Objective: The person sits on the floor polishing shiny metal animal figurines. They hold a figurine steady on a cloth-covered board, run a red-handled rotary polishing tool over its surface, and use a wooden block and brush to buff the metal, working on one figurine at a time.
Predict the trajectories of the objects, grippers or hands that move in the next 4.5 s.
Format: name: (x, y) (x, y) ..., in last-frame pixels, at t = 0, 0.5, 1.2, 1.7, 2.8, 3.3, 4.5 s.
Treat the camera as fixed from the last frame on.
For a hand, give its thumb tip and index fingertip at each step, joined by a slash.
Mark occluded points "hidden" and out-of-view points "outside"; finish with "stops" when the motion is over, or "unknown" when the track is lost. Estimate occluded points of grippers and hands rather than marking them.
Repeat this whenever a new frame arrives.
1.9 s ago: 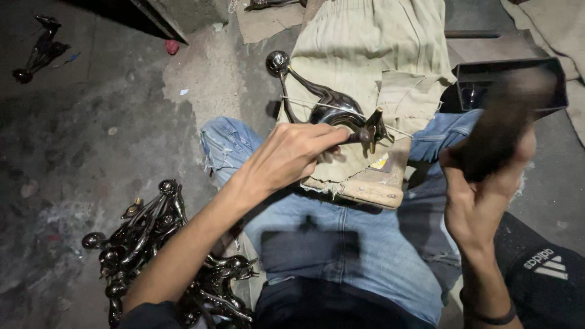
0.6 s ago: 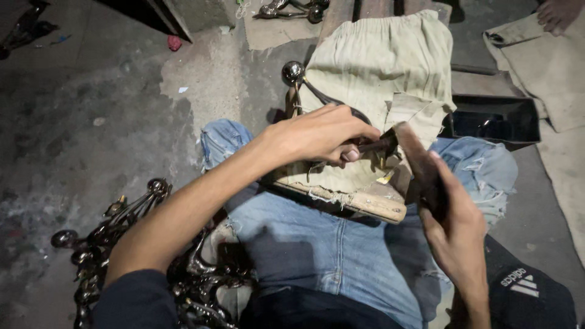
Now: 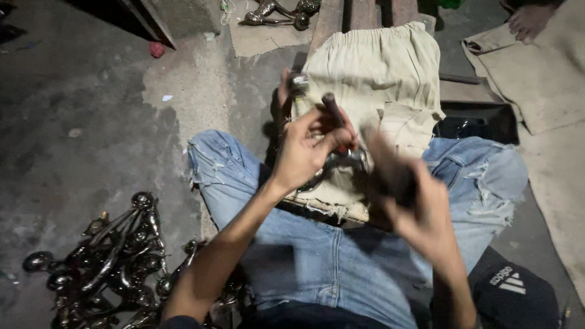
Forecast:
shiny dark metal deer figurine: (340, 161) (343, 167) (345, 174) stops
small metal chisel tool: (337, 115) (352, 101) (373, 179) (377, 184) (304, 151) (312, 171) (331, 169)
dark wooden block: (391, 170) (389, 213) (469, 210) (475, 230) (485, 191) (421, 174) (400, 186)
left hand: (344, 131)/(347, 120) (362, 122)/(361, 110) (331, 168)/(380, 167) (343, 175)/(385, 170) (315, 161)/(317, 150) (322, 176)/(317, 166) (326, 180)/(331, 163)
right hand: (384, 197)/(390, 162) (376, 230)/(390, 193) (425, 222)/(450, 209) (416, 247)/(461, 228) (433, 220)/(467, 207) (438, 199)/(448, 151) (468, 226)/(436, 160)

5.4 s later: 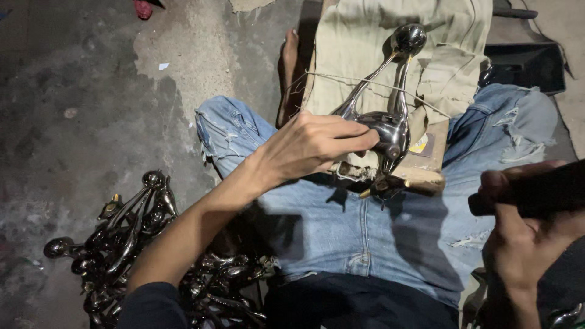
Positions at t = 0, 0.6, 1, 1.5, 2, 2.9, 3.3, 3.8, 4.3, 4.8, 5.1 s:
small metal chisel tool: (380, 147) (378, 135) (399, 129) (401, 127) (399, 119) (393, 110) (391, 114) (381, 118) (334, 109) (336, 122) (338, 126)
dark wooden block: (537, 192) (475, 165) (489, 156) (460, 144) (486, 133) (527, 104) (552, 104) (534, 108) (545, 159) (530, 85) (439, 79)
left hand: (348, 139)/(376, 138) (353, 131)/(388, 133) (368, 134)/(407, 121) (369, 137)/(403, 118) (366, 128)/(398, 111) (368, 125)/(387, 104) (367, 127)/(387, 110) (351, 119)/(380, 108) (343, 123)/(345, 101) (339, 128)/(339, 116) (339, 136)/(342, 121)
right hand: (486, 182)/(513, 175) (460, 182)/(490, 150) (460, 177)/(500, 139) (470, 175)/(504, 129) (464, 162)/(502, 102) (495, 149)/(536, 121) (474, 155)/(492, 102) (485, 159)/(522, 118) (501, 169)/(551, 145) (500, 110)/(505, 84) (479, 109)/(446, 61)

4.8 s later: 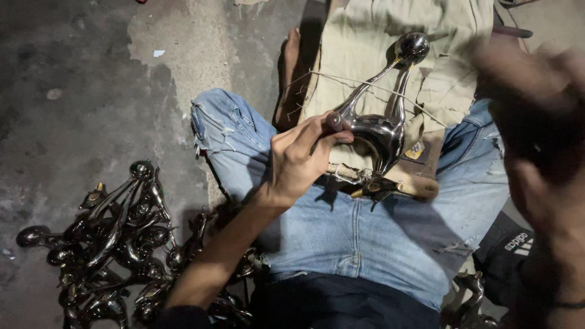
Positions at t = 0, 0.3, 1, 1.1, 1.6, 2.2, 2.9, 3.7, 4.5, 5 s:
small metal chisel tool: (335, 123) (336, 128) (364, 123) (363, 118) (365, 137) (363, 126) (401, 128) (402, 126) (299, 63) (325, 118)
dark wooden block: (521, 101) (439, 88) (439, 135) (498, 128) (537, 149) (536, 187) (500, 156) (476, 134) (527, 139) (497, 85)
left hand: (337, 129)/(338, 117) (336, 138)/(341, 123) (347, 125)/(367, 112) (339, 124)/(362, 110) (343, 141)/(368, 134) (354, 122)/(377, 120) (374, 137)/(407, 119) (374, 133)/(405, 119) (325, 85)/(320, 67) (337, 123)/(334, 116)
right hand: (492, 122)/(499, 98) (474, 120)/(447, 72) (496, 155)/(487, 89) (498, 158)/(510, 89) (467, 165)/(491, 135) (476, 183)/(528, 165) (488, 179)/(522, 150) (470, 159)/(501, 115) (468, 163)/(507, 144) (464, 105)/(499, 52)

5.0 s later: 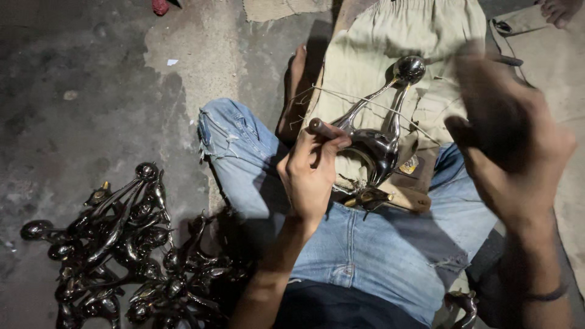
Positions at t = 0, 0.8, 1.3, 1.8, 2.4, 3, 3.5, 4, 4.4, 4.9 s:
small metal chisel tool: (325, 131) (328, 131) (329, 134) (334, 125) (350, 137) (368, 174) (371, 128) (383, 130) (377, 129) (403, 162)
dark wooden block: (489, 108) (352, 51) (480, 130) (463, 103) (423, 115) (450, 207) (492, 196) (538, 133) (471, 164) (529, 187)
left hand: (337, 136)/(334, 130) (333, 138)/(337, 132) (342, 141)/(343, 129) (337, 135)/(343, 125) (345, 146)/(350, 125) (356, 166)/(368, 160) (352, 135)/(377, 120) (349, 133)/(388, 123) (364, 134)/(392, 124) (373, 145)/(412, 150)
right hand: (458, 125)/(491, 77) (425, 78)/(380, 29) (478, 150)/(497, 84) (492, 134)/(500, 74) (475, 136)/(459, 81) (463, 176)/(471, 152) (466, 195)/(506, 169) (480, 172)/(540, 117) (471, 194)/(496, 140) (485, 208)/(523, 180)

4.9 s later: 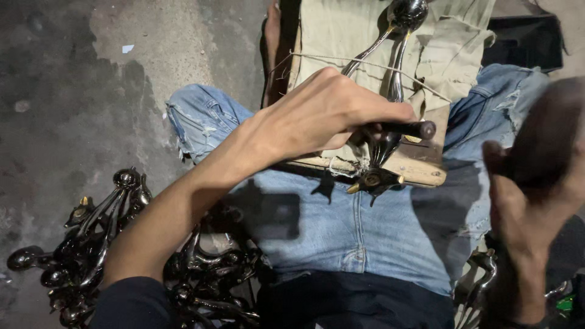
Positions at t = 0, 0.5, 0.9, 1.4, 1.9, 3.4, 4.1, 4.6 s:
small metal chisel tool: (406, 129) (413, 136) (403, 126) (349, 93) (326, 87) (369, 125) (373, 92) (381, 90)
dark wooden block: (547, 135) (544, 163) (516, 146) (462, 126) (534, 83) (518, 112) (518, 149) (539, 146)
left hand: (370, 113)/(415, 114) (363, 108)/(419, 116) (357, 102)/(409, 110) (345, 93)/(368, 79) (340, 101)/(335, 91) (365, 142)/(372, 109) (369, 106)/(386, 85) (371, 107)/(393, 85)
right hand: (498, 164)/(540, 128) (500, 154)/(514, 140) (500, 153)/(519, 130) (478, 155)/(494, 102) (482, 112)/(536, 59) (505, 123)/(489, 68) (498, 177)/(535, 118) (503, 173)/(543, 124)

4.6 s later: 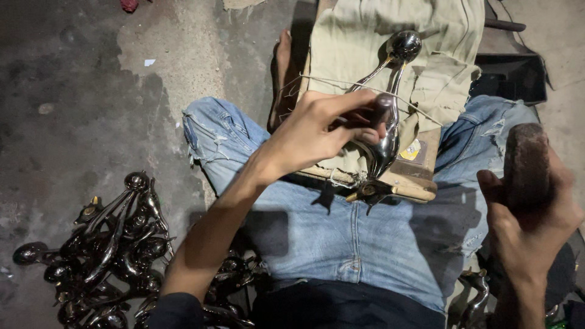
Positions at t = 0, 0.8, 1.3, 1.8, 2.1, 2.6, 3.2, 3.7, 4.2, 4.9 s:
small metal chisel tool: (380, 110) hidden hidden hidden (329, 227) (322, 156) (292, 138) (357, 98) (385, 108) (402, 139)
dark wooden block: (527, 169) (498, 163) (490, 158) (486, 157) (491, 156) (483, 157) (480, 159) (511, 155) (516, 165) (554, 163)
left hand: (371, 125)/(391, 105) outside unknown
right hand: (495, 193)/(530, 149) (471, 178)/(497, 171) (468, 176)/(497, 158) (465, 174)/(496, 157) (467, 173)/(498, 160) (462, 173)/(493, 154) (461, 175)/(490, 156) (475, 171)/(502, 159) (466, 163)/(487, 152) (498, 156)/(526, 141)

